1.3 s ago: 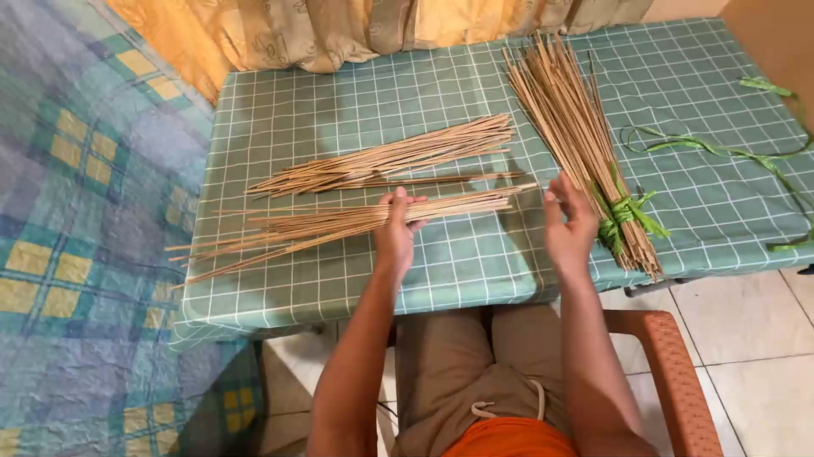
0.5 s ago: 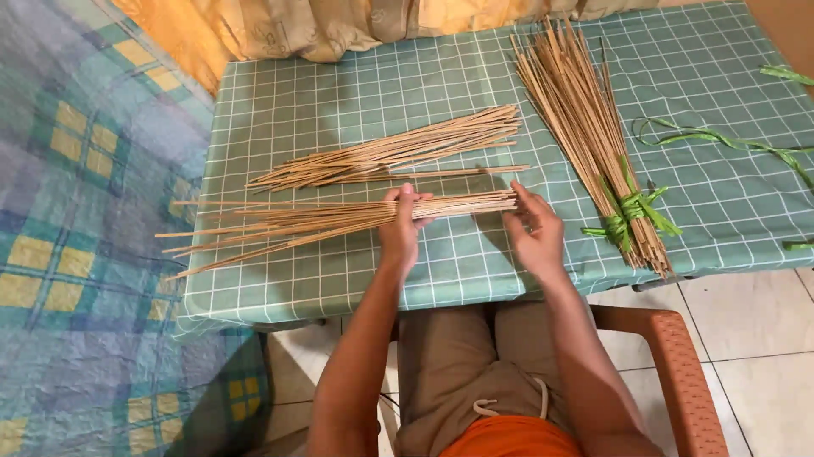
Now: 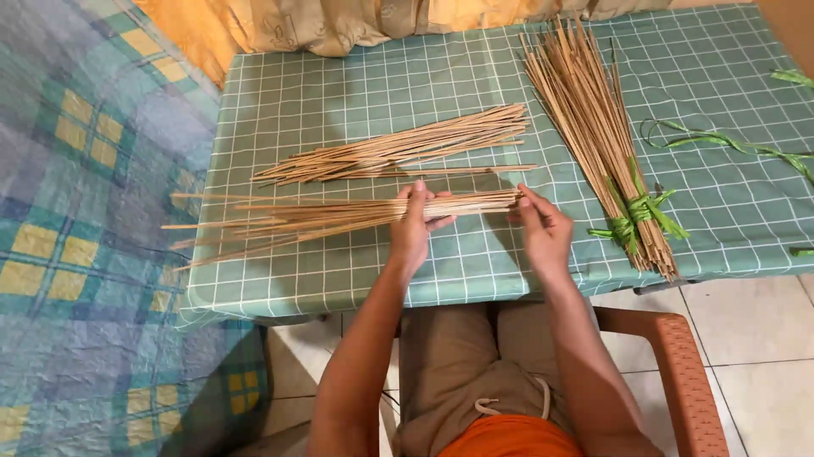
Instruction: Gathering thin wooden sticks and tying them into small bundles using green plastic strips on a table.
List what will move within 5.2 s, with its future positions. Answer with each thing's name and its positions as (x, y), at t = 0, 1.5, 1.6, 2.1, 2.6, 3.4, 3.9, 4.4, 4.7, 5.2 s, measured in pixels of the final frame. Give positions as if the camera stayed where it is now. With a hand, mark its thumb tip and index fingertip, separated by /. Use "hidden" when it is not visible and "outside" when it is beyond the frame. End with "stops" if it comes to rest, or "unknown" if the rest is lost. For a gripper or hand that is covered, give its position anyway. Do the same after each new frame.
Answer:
left hand: (415, 180)/(426, 194) (417, 185)/(430, 192) (414, 186)/(427, 193) (406, 182)/(419, 190) (411, 183)/(421, 190) (430, 194)/(442, 196) (429, 186)/(428, 195) (412, 188)/(415, 195) stops
right hand: (525, 203)/(522, 188) (532, 196)/(531, 189) (540, 194)/(544, 183) (540, 206)/(533, 185) (534, 217)/(527, 208) (583, 193)/(575, 196) (546, 200)/(551, 189) (540, 178)/(534, 169) (477, 159)/(467, 135) (532, 159)/(518, 148)

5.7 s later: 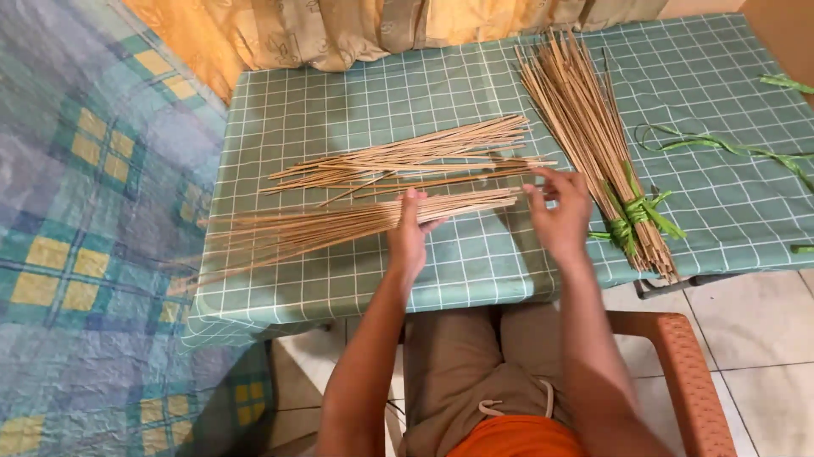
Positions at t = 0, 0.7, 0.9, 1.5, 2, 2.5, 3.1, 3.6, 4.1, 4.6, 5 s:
left hand: (408, 193)/(415, 196) (415, 189)/(430, 194) (410, 188)/(426, 195) (420, 191)/(425, 184) (417, 189)/(433, 194) (413, 189)/(414, 194) (406, 189)/(419, 199) (425, 190)/(425, 179) (431, 196)/(435, 185) (426, 194)/(432, 199) (416, 190)/(422, 195)
right hand: (527, 190)/(534, 172) (513, 178)/(502, 150) (502, 172)/(500, 168) (535, 180)/(519, 178) (519, 193)/(526, 176) (504, 216)/(503, 180) (531, 210)/(531, 207) (542, 213)/(530, 209) (534, 215)/(519, 210) (534, 208)/(528, 185) (534, 182)/(517, 162)

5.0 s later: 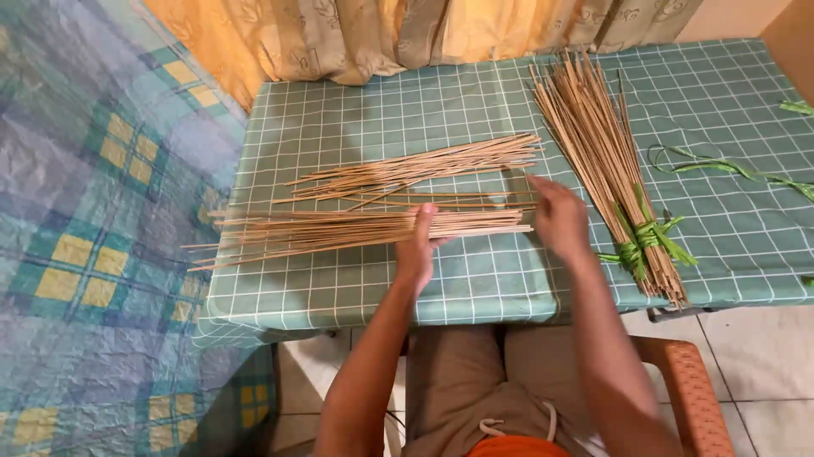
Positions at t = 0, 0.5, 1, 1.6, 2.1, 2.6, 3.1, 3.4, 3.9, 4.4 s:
bunch of thin wooden sticks: (366, 228) (366, 228) (365, 228) (369, 226) (367, 229) (372, 231) (378, 241) (404, 255) (397, 247) (406, 246)
left hand: (426, 205)/(432, 209) (429, 206)/(428, 209) (429, 205)/(434, 207) (441, 209)/(439, 192) (421, 203)/(429, 207) (438, 207)/(444, 211) (430, 208)/(439, 210) (458, 224)/(471, 238) (459, 228)/(476, 213) (446, 232)/(463, 230)
right hand: (544, 201)/(527, 181) (511, 201)/(508, 197) (541, 203)/(535, 197) (548, 213)/(534, 211) (566, 208)/(589, 196) (529, 221)/(543, 200) (538, 211)/(534, 202) (523, 205)/(535, 193) (591, 221)/(542, 223) (585, 223)/(544, 222)

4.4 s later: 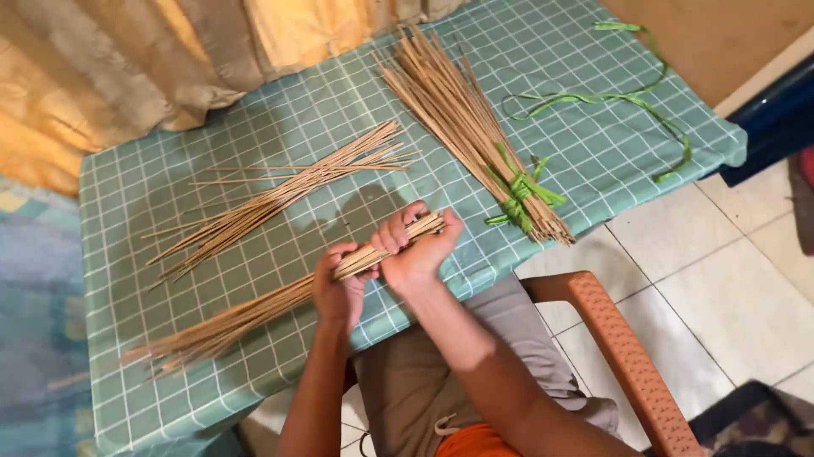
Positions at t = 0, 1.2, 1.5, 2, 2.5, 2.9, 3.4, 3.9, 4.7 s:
bunch of thin wooden sticks: (290, 297) (254, 300) (253, 295) (244, 298) (238, 302) (246, 303) stops
left hand: (336, 258)/(354, 249) (307, 243)/(338, 236) (317, 242)/(351, 239) (309, 241)/(338, 234) (305, 244)/(324, 222) (306, 246)/(325, 233) (296, 248)/(317, 235) (291, 249)/(312, 236) (289, 249)/(307, 238)
right hand: (451, 208)/(413, 222) (455, 169)/(462, 157) (384, 152)/(373, 144) (388, 157)/(380, 156) (394, 213)/(382, 219) (389, 204)/(394, 177) (390, 250)/(390, 185) (391, 255)/(385, 188) (403, 235)/(404, 184)

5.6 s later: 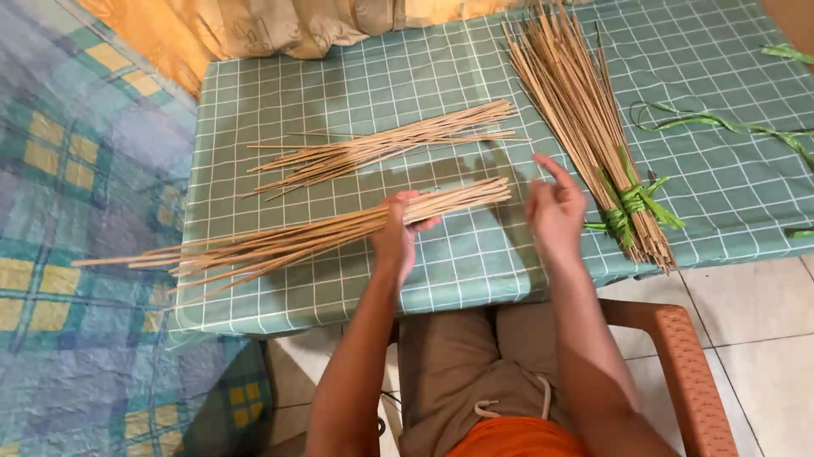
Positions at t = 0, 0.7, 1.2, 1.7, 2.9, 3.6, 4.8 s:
right hand: (535, 186)/(536, 153) (483, 148)/(483, 144) (510, 155)/(505, 151) (550, 147)/(552, 154) (541, 197)/(553, 161) (496, 223)/(510, 175) (545, 194)/(557, 168)

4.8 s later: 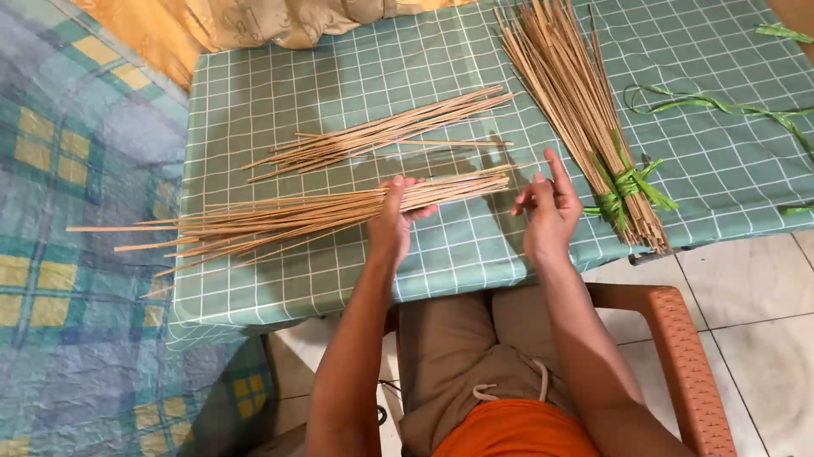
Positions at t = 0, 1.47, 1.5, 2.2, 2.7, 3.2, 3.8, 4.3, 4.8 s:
left hand: (398, 178)/(411, 184) (407, 181)/(417, 187) (408, 180)/(418, 188) (401, 181)/(408, 186) (400, 180)/(412, 186) (404, 180)/(414, 187) (409, 183)/(418, 190) (409, 184)/(419, 192) (417, 186)/(427, 195)
right hand: (538, 178)/(551, 151) (518, 184)/(514, 181) (518, 184)/(514, 180) (491, 217)/(507, 157) (496, 212)/(532, 152) (499, 213)/(537, 157) (521, 181)/(529, 167) (515, 186)/(517, 181) (510, 194)/(510, 191)

